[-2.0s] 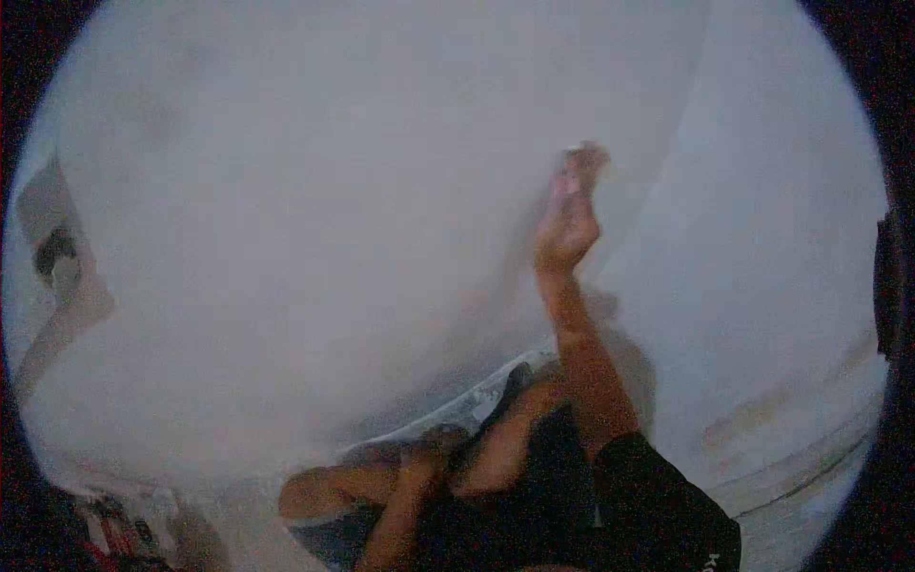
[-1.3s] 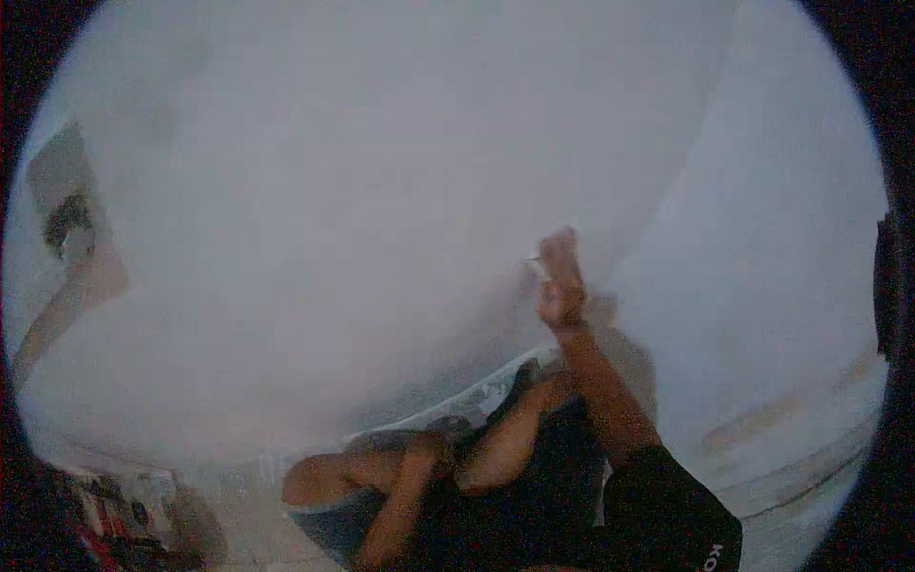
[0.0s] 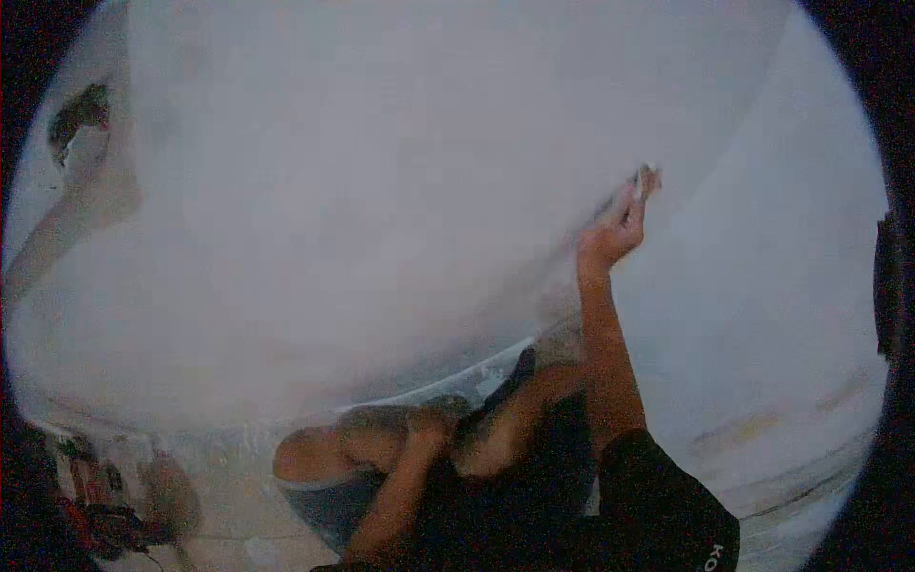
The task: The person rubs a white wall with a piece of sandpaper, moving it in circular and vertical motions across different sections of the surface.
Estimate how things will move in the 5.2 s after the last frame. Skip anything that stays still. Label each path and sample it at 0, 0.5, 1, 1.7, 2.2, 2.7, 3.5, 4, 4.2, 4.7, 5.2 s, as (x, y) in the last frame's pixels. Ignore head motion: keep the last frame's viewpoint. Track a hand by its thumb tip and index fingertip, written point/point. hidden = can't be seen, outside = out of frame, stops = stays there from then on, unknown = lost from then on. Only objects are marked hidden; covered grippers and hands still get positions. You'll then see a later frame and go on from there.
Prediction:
folded piece of sandpaper: (639, 182) (631, 203) (609, 210) (496, 337) (432, 355) (171, 304) (107, 341) (141, 363) (102, 252) (84, 277) (89, 294)
left hand: (455, 419)/(451, 399) (461, 416)/(456, 394) (457, 417)/(460, 400) (482, 356)/(471, 349) (428, 363)/(428, 365) (185, 315)/(156, 292) (120, 327)/(99, 321) (152, 350)/(141, 338) (130, 257)/(118, 251) (117, 275)/(92, 259) (118, 285)/(85, 275)
right hand: (632, 189)/(646, 172) (618, 204)/(635, 184) (599, 220)/(614, 198) (511, 334)/(502, 320) (488, 354)/(480, 337) (478, 371)/(466, 356) (476, 375)/(466, 360) (476, 391)/(466, 376) stops

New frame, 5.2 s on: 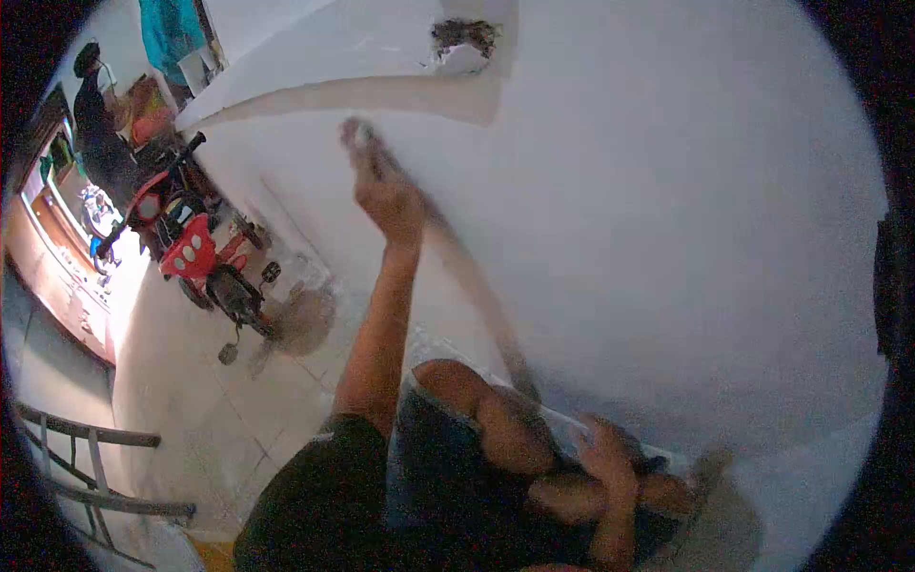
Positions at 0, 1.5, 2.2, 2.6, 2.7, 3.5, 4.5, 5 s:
folded piece of sandpaper: (360, 139) (353, 195) (353, 139) (378, 219) (350, 160) (470, 258) (457, 208) (497, 228)
left hand: (386, 147)/(364, 127) (367, 195)/(349, 180) (375, 144)/(352, 125) (397, 220)/(382, 203) (365, 164)/(351, 146) (476, 261)/(465, 229) (472, 209)/(462, 170) (502, 245)/(506, 208)

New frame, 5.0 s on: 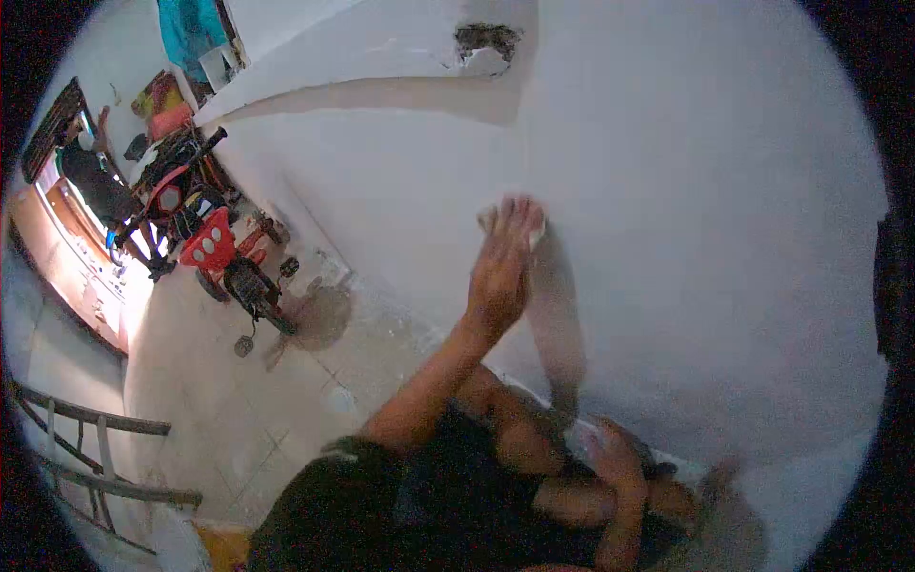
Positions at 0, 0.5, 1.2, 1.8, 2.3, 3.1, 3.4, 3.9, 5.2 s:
folded piece of sandpaper: (515, 223) (513, 207) (458, 201) (383, 162) (421, 182) (517, 178) (380, 153) (402, 189) (478, 145)
left hand: (519, 240)/(523, 204) (524, 224)/(522, 180) (459, 211)/(447, 179) (411, 174)/(391, 150) (435, 187)/(418, 162) (512, 191)/(491, 152) (406, 164)/(396, 142) (417, 191)/(400, 171) (492, 175)/(473, 146)
right hand: (584, 431)/(587, 418) (582, 431)/(586, 416) (592, 429)/(597, 414) (595, 425)/(599, 413) (600, 425)/(606, 416) (596, 427)/(600, 415) stops

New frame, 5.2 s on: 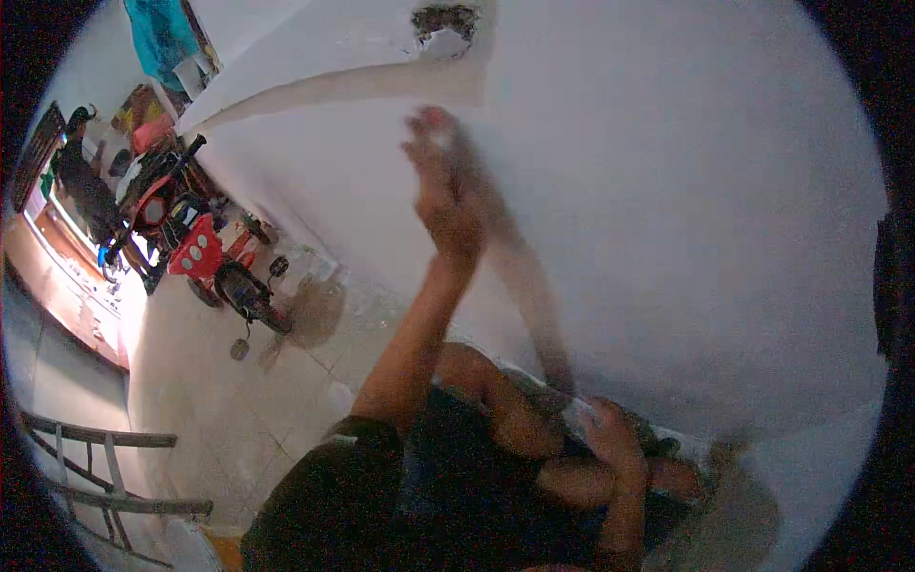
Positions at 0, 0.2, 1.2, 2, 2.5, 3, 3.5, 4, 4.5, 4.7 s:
folded piece of sandpaper: (439, 137) (427, 224) (479, 192) (406, 197) (442, 207) (476, 219) (475, 200) (472, 194) (457, 168) (438, 226)
left hand: (454, 167)/(434, 139) (438, 224)/(420, 200) (482, 200)/(483, 167) (424, 205)/(409, 186) (453, 212)/(449, 192) (476, 226)/(477, 205) (470, 209)/(457, 181) (464, 206)/(453, 176) (466, 187)/(461, 156) (442, 230)/(438, 204)

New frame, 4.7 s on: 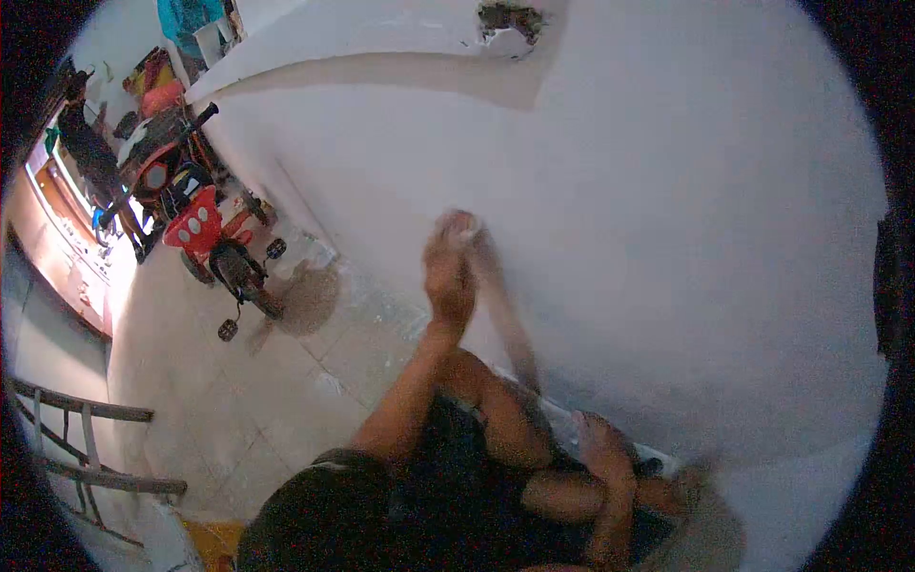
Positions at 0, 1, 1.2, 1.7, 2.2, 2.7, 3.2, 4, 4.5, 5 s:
folded piece of sandpaper: (465, 232) (483, 151) (400, 164) (406, 143) (551, 317) (616, 387) hidden (740, 182) (690, 169) (719, 242)
left hand: (467, 236)/(468, 209) (486, 177)/(497, 145) (413, 170)/(403, 150) (418, 150)/(403, 132) (535, 346)/(546, 314) (600, 379)/(605, 374) (569, 449)/(579, 438) (581, 444)/(588, 433) (608, 365)/(631, 397) (578, 435)/(581, 422)
right hand: (580, 415)/(582, 413) (576, 420)/(577, 411) (583, 420)/(586, 409) (574, 427)/(576, 408) (580, 404)/(584, 394) (620, 386)/(626, 381) unknown

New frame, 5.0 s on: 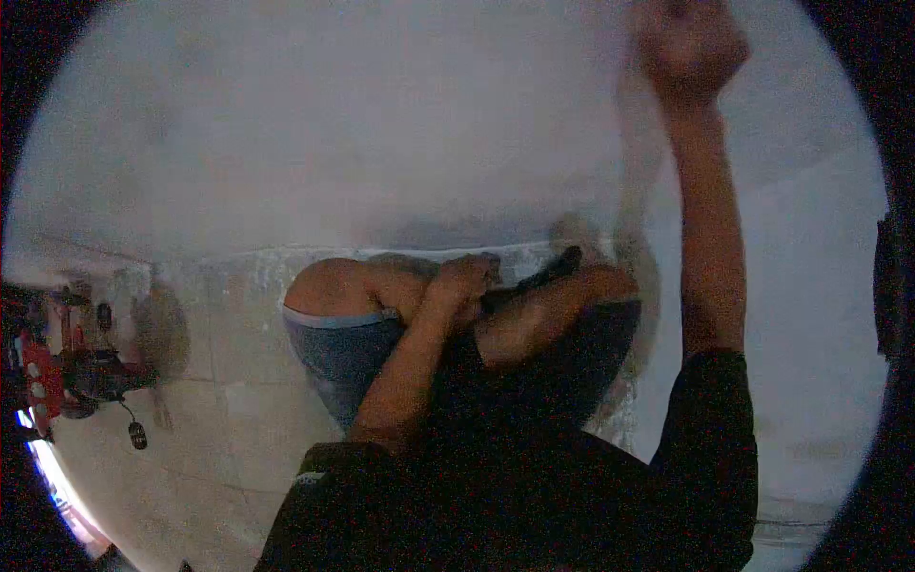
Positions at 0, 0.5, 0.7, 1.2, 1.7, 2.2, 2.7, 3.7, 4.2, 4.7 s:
folded piece of sandpaper: (639, 21) (650, 79) (651, 96) (608, 80) (626, 113) (519, 109) (502, 106) (492, 85) (579, 17) (651, 24)
left hand: (500, 275)/(492, 260) (484, 280)/(477, 270) (482, 282)/(477, 270) (472, 266)/(469, 254) (480, 271)/(478, 260) (470, 251)/(469, 240) (457, 260)/(457, 247) (459, 270)/(460, 256) (452, 275)/(455, 259) unknown
right hand: outside (646, 28)/(677, 8) (665, 116)/(672, 88) (613, 102)/(622, 75) (611, 122)/(620, 99) (514, 119)/(518, 98) (509, 114)/(507, 88) (498, 106)/(498, 76) (562, 44)/(579, 15) (622, 39)/(644, 23)

